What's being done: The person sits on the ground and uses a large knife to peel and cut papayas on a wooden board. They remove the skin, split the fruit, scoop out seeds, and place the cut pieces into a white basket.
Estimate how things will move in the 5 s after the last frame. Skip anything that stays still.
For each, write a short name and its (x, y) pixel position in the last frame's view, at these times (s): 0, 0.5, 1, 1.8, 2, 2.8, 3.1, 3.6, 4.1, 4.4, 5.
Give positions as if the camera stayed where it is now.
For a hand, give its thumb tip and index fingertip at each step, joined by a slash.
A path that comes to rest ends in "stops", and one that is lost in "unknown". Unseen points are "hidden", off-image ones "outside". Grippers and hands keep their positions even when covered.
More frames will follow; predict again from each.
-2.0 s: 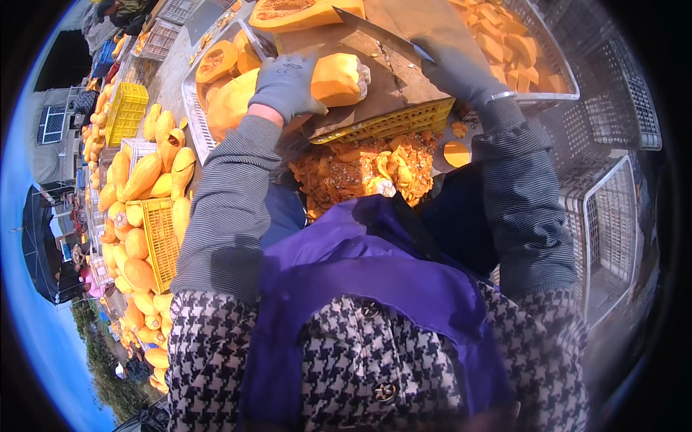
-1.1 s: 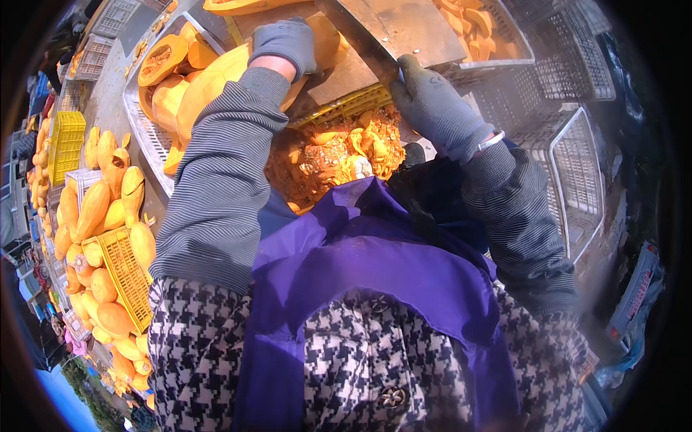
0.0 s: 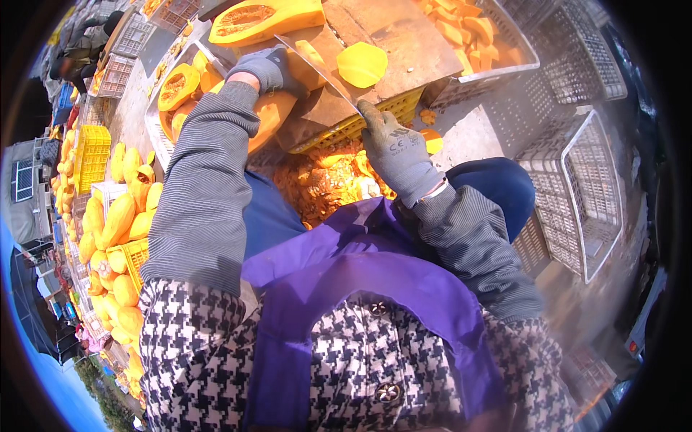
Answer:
large steel cleaver: (327, 76) (319, 47) (385, 49) (413, 37) (388, 44) (301, 101) (317, 69) (296, 71) (359, 13) (404, 22) outside
long peeled orange squash: (265, 99) (256, 108) (242, 115) (258, 122) (260, 133) (254, 146) (261, 142) (259, 148) (260, 65) (323, 18) (327, 15)
round squash stem-end slice: (362, 65) (362, 65) (391, 49) hidden hidden hidden hidden hidden hidden hidden hidden
round orange squash slice: hidden (337, 74) (362, 64) hidden hidden hidden hidden hidden hidden hidden hidden
left hand: (300, 95)/(286, 60) (307, 104)/(290, 63) (268, 128)/(260, 81) (296, 136)/(281, 106) (292, 150)/(277, 124) (304, 138)/(268, 102) (202, 139)/(175, 133) (196, 162)/(208, 156) (218, 96)/(186, 58) outside outside
right hand: (369, 133)/(363, 102) (343, 85)/(345, 65) (420, 78)/(408, 53) (437, 56)/(425, 32) (421, 65)/(406, 46) (370, 136)/(347, 110) (358, 97)/(348, 83) (305, 98)/(308, 97) (344, 39)/(350, 35) (374, 39)/(377, 40) (428, 18)/(427, 12)

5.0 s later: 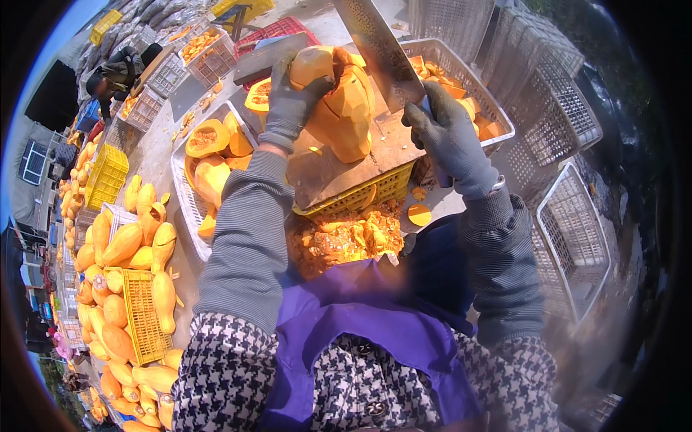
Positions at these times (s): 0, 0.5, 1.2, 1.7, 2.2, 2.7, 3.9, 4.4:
large steel cleaver: (388, 62) (374, 75) (350, 50) (377, 86) (368, 74) (350, 67) (359, 56) (362, 43)
long peeled orange squash: (339, 103) (328, 103) (324, 102) (328, 106) (327, 103) (330, 103) (344, 106) (331, 110)
small squash end cap: hidden hidden hidden hidden hidden hidden (341, 56) (298, 120)
left hand: (329, 80)/(294, 55) (317, 71)/(302, 53) (318, 71)/(313, 55) (320, 71)/(313, 59) (322, 73)/(315, 59) (320, 76)/(318, 63) (305, 74)/(321, 65) (276, 98)/(302, 94)
right hand: (405, 109)/(406, 104) (406, 96)/(397, 103) (370, 64)/(363, 70) (407, 109)/(400, 112) (390, 96)/(383, 98) (371, 82)/(364, 87) (357, 59)/(359, 70) (374, 70)/(380, 56)

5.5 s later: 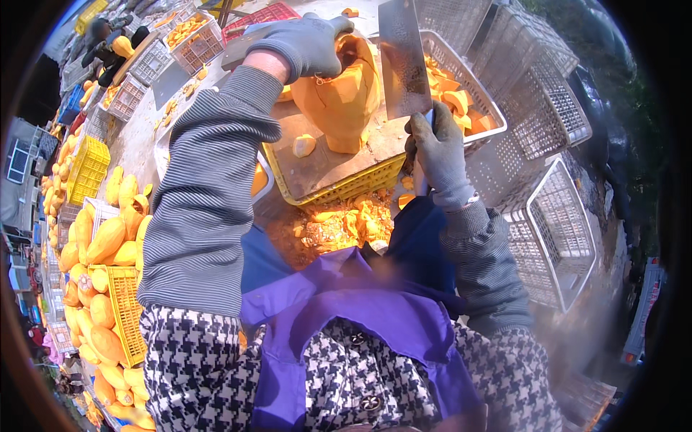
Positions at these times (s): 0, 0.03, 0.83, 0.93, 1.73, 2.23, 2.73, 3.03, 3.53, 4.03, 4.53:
large steel cleaver: (407, 71) (404, 71) (372, 77) (370, 76) (396, 60) (402, 46) (385, 84) (377, 105) (321, 114) (358, 80) (319, 73)
long peeled orange squash: (339, 95) (339, 94) (322, 91) (321, 92) (341, 100) (343, 100) (332, 114) (330, 119) (288, 109) (288, 114) (278, 114)
left hand: (332, 67)/(342, 27) (334, 66)/(341, 26) (297, 32)/(289, 22) (301, 36)/(288, 23) (320, 43)/(297, 33) (313, 44)/(299, 37) (297, 45)/(288, 41) (281, 51)/(267, 42) (245, 93)/(230, 82) (252, 76)/(246, 52) (245, 76)/(235, 56)
right hand: (416, 115)/(416, 106) (411, 116)/(410, 108) (387, 128)/(391, 115) (390, 121)/(395, 108) (417, 71)/(423, 81) (411, 51)/(418, 60) (399, 94)/(397, 89) (382, 122)/(388, 110) (333, 145)/(337, 137) (366, 89)/(370, 80) (335, 84)/(340, 79)

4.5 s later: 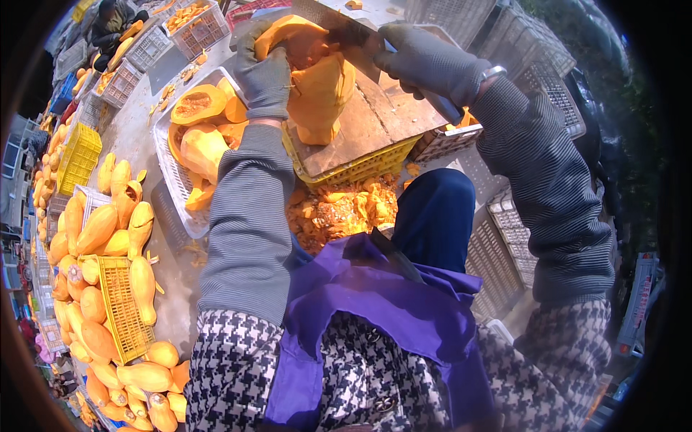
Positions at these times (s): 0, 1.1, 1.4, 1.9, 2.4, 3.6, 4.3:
large steel cleaver: (359, 46) (353, 117) (346, 132) (321, 109) (290, 103) (295, 106) (416, 70)
long peeled orange squash: (314, 81) (320, 102) (311, 94) (274, 127) (258, 136) (224, 134) (224, 140)
orange squash half with seeds: hidden hidden (361, 75) (333, 59) (321, 57) (321, 57) (352, 88)
left hand: (274, 46)/(267, 25) (283, 41)/(279, 15) (246, 53)/(236, 39) (218, 117)/(223, 112) (194, 131)/(203, 126) (222, 150)/(209, 157) (336, 101)/(319, 92)
right hand: (376, 57)/(376, 55) (356, 123)/(353, 119) (353, 141)/(356, 134) (359, 113)/(357, 106) (333, 119)/(330, 112) (327, 125)/(328, 123) (407, 92)/(403, 93)

